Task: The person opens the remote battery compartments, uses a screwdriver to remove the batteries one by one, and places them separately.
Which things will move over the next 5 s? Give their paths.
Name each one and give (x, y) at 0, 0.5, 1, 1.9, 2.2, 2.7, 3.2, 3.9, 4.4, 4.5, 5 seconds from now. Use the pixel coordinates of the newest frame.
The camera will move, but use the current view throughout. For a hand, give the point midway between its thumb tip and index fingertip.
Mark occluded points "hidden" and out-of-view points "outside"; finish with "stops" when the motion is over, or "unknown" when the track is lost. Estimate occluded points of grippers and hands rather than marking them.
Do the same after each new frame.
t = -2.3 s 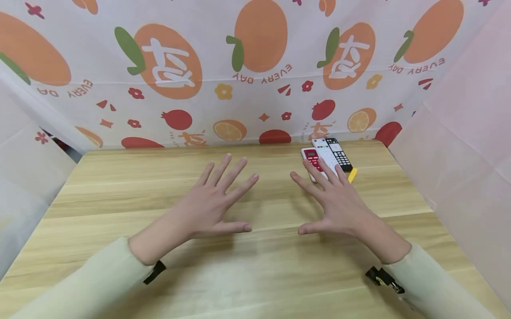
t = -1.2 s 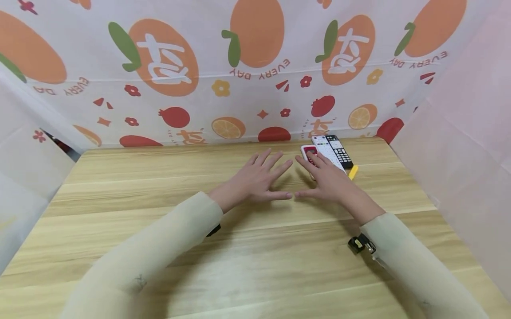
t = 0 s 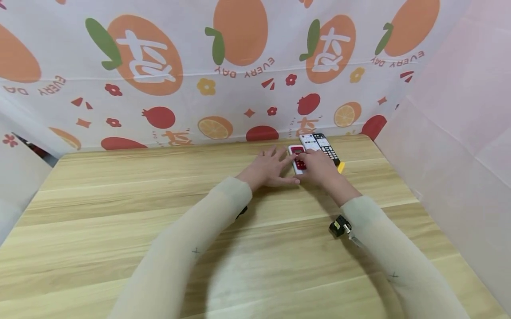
small white remote with red face: (298, 160) (290, 164) (279, 175) (256, 188) (250, 189) (251, 189) (251, 190) (249, 191) (249, 191) stops
square white battery cover: hidden hidden (291, 183) (272, 189) (266, 190) (267, 189) (267, 189) (273, 189) (281, 191) (284, 195) (284, 195)
left hand: (285, 167) (276, 172) (262, 176) (248, 192) (241, 194) (242, 196) (242, 197) stops
right hand: (282, 168) (281, 169) (271, 169) (251, 172) (249, 179) (246, 185) (247, 185) (252, 184) (272, 195) stops

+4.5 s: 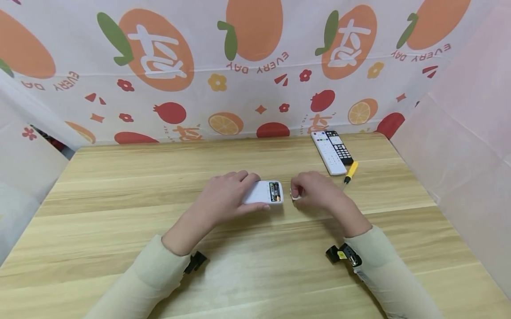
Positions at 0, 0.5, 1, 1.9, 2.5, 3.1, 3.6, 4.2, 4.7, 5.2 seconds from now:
small white remote with red face: (260, 192) (259, 196) (252, 205) stops
yellow-handled screwdriver: (349, 176) (349, 176) (349, 176) (355, 180) (339, 164) (273, 174) (267, 183) (251, 191) (248, 194) (260, 180)
black and gold battery: (277, 191) (276, 195) (268, 206) (266, 206) (266, 206) (266, 206) (266, 206) (266, 210) (284, 222) (284, 222)
green battery: (272, 191) (271, 195) (264, 206) stops
left hand: (250, 196) (249, 198) (242, 208) (241, 209) stops
right hand: (284, 200) (283, 198) (328, 164) (340, 173) (325, 147) (265, 163) (255, 172) (228, 186) (225, 190) (243, 172)

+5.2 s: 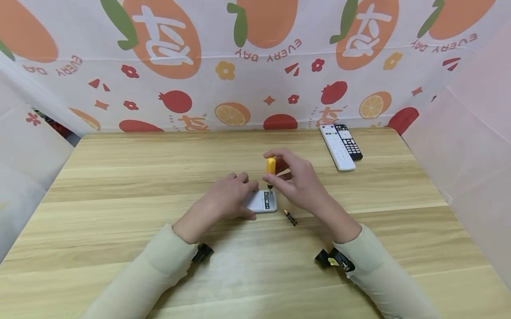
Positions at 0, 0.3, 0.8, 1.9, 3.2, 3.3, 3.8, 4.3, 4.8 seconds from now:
yellow-handled screwdriver: (271, 177) (271, 177) (271, 178) (265, 182) (255, 200) (254, 202) (251, 211) (265, 183) (268, 178)
right hand: (251, 167) (255, 166) (254, 169) (246, 175) (231, 204) (230, 207) (232, 216) (247, 185) (250, 177)

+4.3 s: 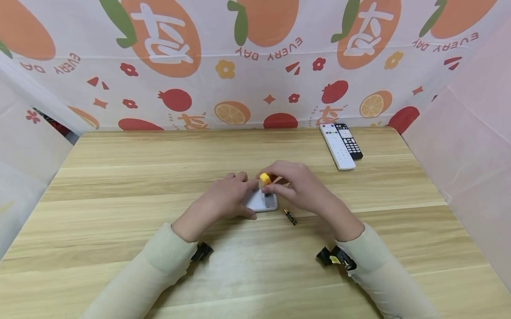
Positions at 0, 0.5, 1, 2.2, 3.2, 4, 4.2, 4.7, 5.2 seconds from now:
small white remote with red face: (256, 201) (256, 201) (256, 201) (255, 202) (219, 150) (219, 148) stops
yellow-handled screwdriver: (266, 183) (268, 178) (264, 183) (293, 164) (320, 159) (324, 161) (337, 172) (364, 195) (362, 196)
green battery: hidden (271, 192) (271, 199) (296, 190) stops
left hand: (245, 202) (244, 204) (245, 204) (241, 204) (209, 150) (208, 149) (207, 149) (227, 143) (312, 156)
right hand: (248, 185) (250, 177) (245, 182) (272, 153) (291, 137) (298, 139) (311, 151) (339, 177) (338, 180)

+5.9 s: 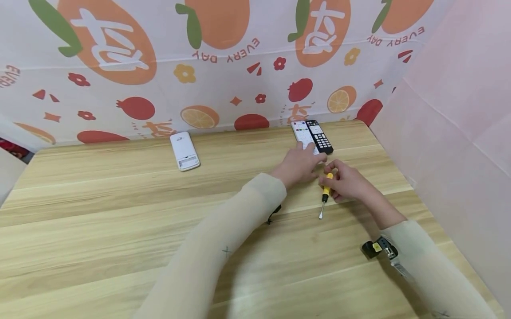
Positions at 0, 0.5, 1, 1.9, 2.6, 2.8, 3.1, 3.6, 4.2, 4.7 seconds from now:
long white remote: (306, 142) (297, 139) (282, 142) (258, 144) (238, 179) (239, 185) (237, 186) (231, 187) (231, 191) (231, 195)
oblong white battery cover: hidden hidden hidden (281, 163) (277, 185) (276, 189) (276, 189) (270, 182) (266, 187) (266, 189)
left hand: (309, 167) (295, 149) (265, 136) (255, 163) (239, 178) (241, 187) (237, 186) (234, 187) (235, 192) (232, 194)
right hand: (310, 176) (309, 174) (296, 162) (265, 145) (248, 174) (246, 181) (247, 183) (243, 178) (244, 184) (242, 184)

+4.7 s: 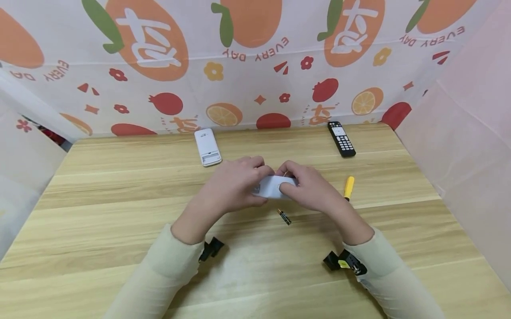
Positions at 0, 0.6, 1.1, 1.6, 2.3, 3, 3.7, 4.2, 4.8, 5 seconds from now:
long white remote: (267, 187) (257, 180) (249, 180) (249, 182) (247, 183) (252, 187) stops
yellow-handled screwdriver: (347, 194) (347, 194) (347, 194) (347, 194) (345, 194) (328, 164) (273, 161) (264, 168) (246, 165) (252, 161)
oblong white battery cover: (288, 187) (293, 170) (308, 172) (314, 184) (316, 183) (316, 183) (316, 183) (316, 183) (316, 183) hidden
left hand: (255, 190) (242, 183) (234, 184) (232, 186) (228, 187) (231, 188) stops
right hand: (265, 181) (282, 168) (294, 173) (310, 193) (330, 180) (311, 155) (264, 159) (250, 168) (241, 179) (250, 174)

